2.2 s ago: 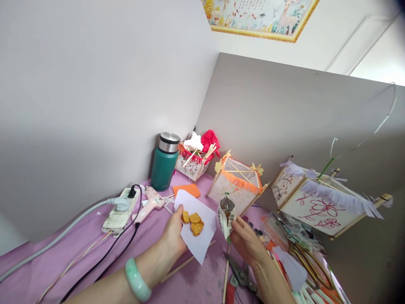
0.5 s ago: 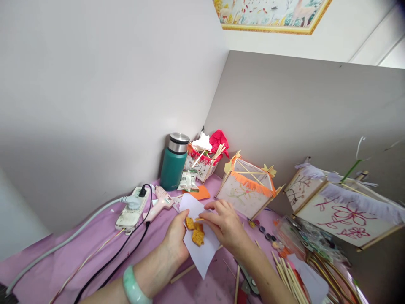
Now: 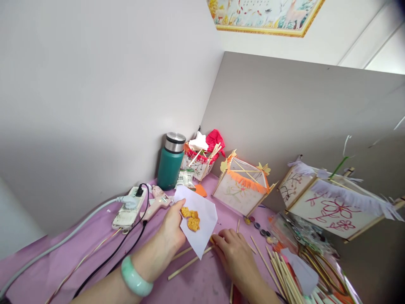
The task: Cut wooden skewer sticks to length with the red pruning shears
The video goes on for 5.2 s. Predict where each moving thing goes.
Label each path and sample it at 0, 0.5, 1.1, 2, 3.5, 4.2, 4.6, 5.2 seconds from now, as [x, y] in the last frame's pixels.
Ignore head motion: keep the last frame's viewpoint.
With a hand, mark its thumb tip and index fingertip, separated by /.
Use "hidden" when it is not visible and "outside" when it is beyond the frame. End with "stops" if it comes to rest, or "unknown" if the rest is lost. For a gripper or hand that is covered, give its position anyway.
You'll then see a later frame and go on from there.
lavender paper sheet: [199, 223] [213, 206] [233, 212] [245, 205] [325, 162] [287, 201] [273, 205] [262, 185]
bunch of golden crackers: [191, 220] [213, 217] hidden hidden hidden hidden hidden hidden
gold-handled scissors: [316, 266] [316, 266] [316, 266] [316, 266] [316, 266] [316, 266] [319, 259] [361, 303]
left hand: [188, 200]/[197, 199] [210, 203]/[213, 201] [246, 231]/[241, 207] [242, 197]/[240, 198] [311, 163]/[322, 162] [273, 198]/[277, 195] [261, 204]/[263, 201] [250, 185]/[253, 184]
right hand: [217, 242]/[212, 236] [216, 231]/[227, 206] [234, 207]/[237, 201] [257, 205]/[251, 211] [336, 179]/[336, 163] outside [328, 283]/[321, 280] outside/[347, 277]

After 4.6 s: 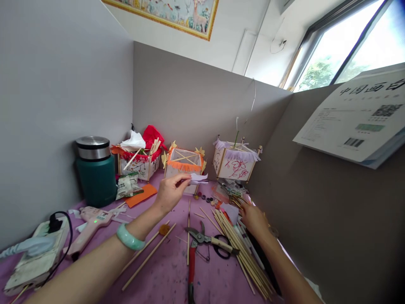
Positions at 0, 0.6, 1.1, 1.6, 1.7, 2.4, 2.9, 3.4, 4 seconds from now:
lavender paper sheet: [198, 178] [189, 166] [193, 159] [192, 161] [194, 162] [196, 158] [198, 154] [197, 153] [195, 150]
gold-handled scissors: [237, 201] [252, 211] [226, 202] [221, 197] [222, 197] [224, 189] stops
left hand: [190, 181]/[193, 178] [181, 170]/[184, 168] [185, 167]/[189, 164] [186, 169]/[191, 165] [186, 168]/[190, 165] [187, 166]/[196, 164] [188, 162]/[196, 158] [188, 160]/[194, 157] [187, 159]/[192, 155]
right hand: [240, 212]/[238, 213] [251, 217]/[246, 203] [233, 213]/[223, 206] [225, 209]/[219, 201] [225, 208]/[220, 200] [225, 198]/[222, 194] [224, 196]/[221, 193] [228, 194]/[223, 191] [229, 197]/[222, 189]

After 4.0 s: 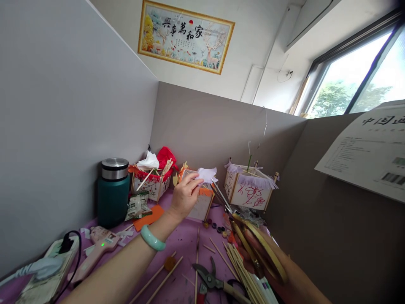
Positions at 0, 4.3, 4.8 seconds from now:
gold-handled scissors: [239, 224] hidden [256, 243]
left hand: [199, 184]/[204, 180] [168, 228]/[181, 214] [173, 224]/[182, 219]

